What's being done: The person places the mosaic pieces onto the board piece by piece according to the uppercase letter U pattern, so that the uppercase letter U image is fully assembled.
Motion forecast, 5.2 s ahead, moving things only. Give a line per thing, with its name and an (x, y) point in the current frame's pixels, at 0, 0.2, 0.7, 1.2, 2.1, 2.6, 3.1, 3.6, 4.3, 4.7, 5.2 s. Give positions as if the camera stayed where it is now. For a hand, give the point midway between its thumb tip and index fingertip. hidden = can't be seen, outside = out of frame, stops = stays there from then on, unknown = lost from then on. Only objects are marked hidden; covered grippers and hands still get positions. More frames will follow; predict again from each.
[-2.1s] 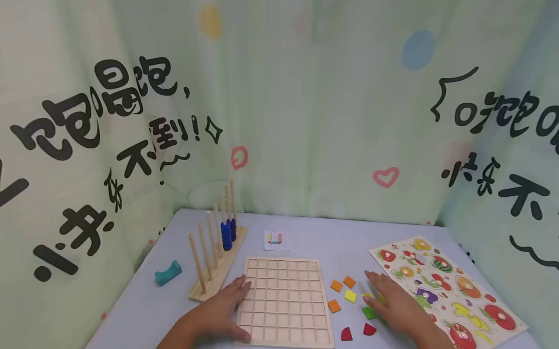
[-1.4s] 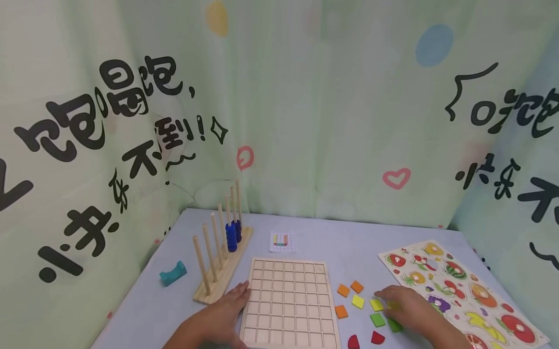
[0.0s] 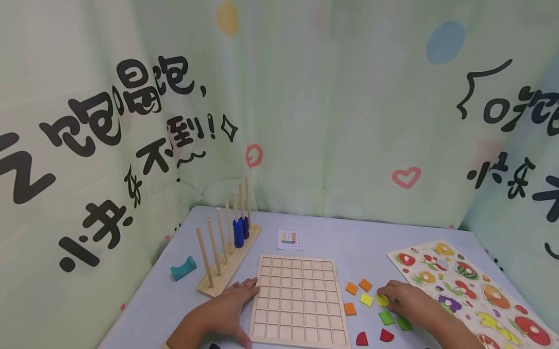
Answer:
yellow square tile: (383, 301) (380, 298) (358, 287) (335, 285) (300, 279) (291, 275) (281, 271) stops
right hand: (385, 300) (382, 297) (362, 287) (339, 283) (306, 276) (297, 272) (287, 269) (284, 269) (284, 268) (285, 269) (292, 272)

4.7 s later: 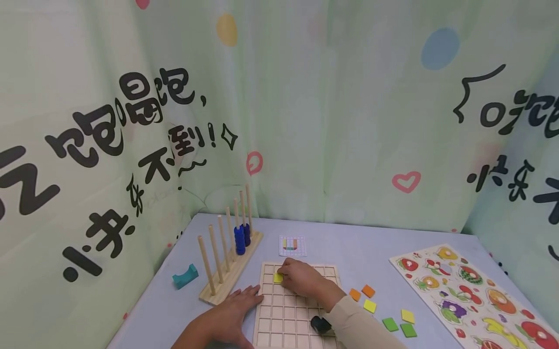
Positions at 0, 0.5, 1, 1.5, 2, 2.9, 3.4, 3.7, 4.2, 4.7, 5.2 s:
yellow square tile: (369, 306) (369, 306) (369, 306) (369, 306) (369, 306) (369, 306) (369, 307) (366, 305) (352, 298) (340, 300) (324, 303)
right hand: (287, 275) (294, 279) (308, 283) (331, 286) (357, 292) (374, 306) (373, 307) (368, 305) (354, 298) (342, 299) (327, 300)

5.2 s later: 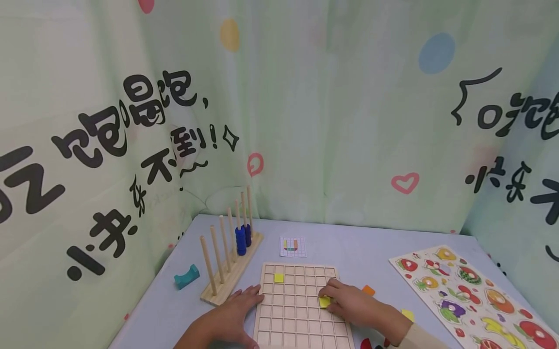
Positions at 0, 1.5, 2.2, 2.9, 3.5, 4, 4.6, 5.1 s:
yellow square tile: (325, 302) (296, 297) (287, 293) (281, 287) stops
right hand: (328, 300) (300, 296) (292, 291) (287, 286) (284, 285) (284, 286) (288, 286) (308, 285)

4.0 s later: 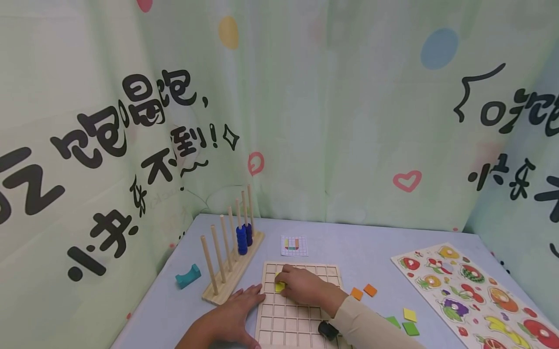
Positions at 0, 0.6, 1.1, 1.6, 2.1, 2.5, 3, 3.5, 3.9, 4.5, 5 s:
yellow square tile: (411, 315) (411, 315) (411, 315) (411, 315) (411, 315) (411, 315) (411, 315) (411, 315) (409, 313) (406, 308) (386, 301)
right hand: (285, 285) (289, 286) (309, 284) (330, 291) (350, 293) (370, 294) (390, 301) (404, 309) (410, 311) (405, 307) (387, 299)

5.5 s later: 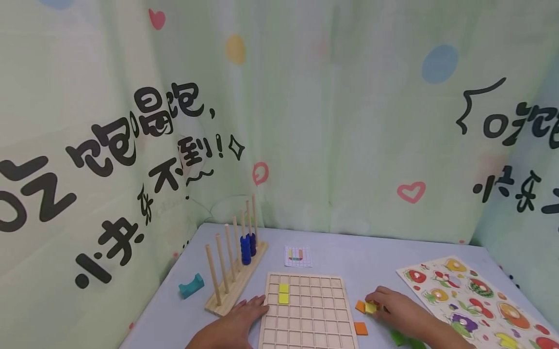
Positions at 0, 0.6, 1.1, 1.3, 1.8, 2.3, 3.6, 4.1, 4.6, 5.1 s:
yellow square tile: (370, 307) (346, 311) (328, 314) (320, 314) (304, 314) (295, 311) (284, 308) stops
right hand: (373, 307) (349, 310) (331, 311) (324, 312) (309, 313) (300, 310) (289, 307) (288, 307) (289, 307) (310, 306)

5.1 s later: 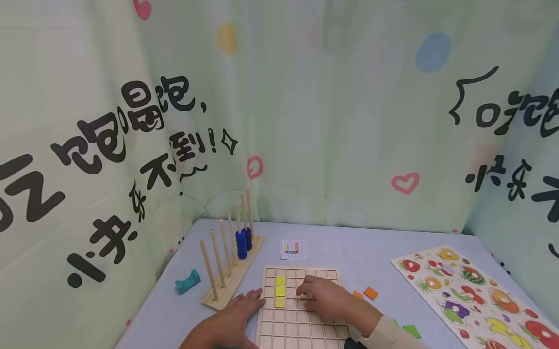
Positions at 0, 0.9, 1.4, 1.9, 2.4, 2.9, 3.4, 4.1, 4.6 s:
red quarter-circle tile: hidden (369, 347) (369, 347) (369, 347) (369, 345) (369, 342) (369, 339) (368, 334) (367, 332)
right hand: (306, 298) (334, 310) (352, 317) (362, 329) (371, 344) (368, 342) (367, 340) (371, 337) (367, 333)

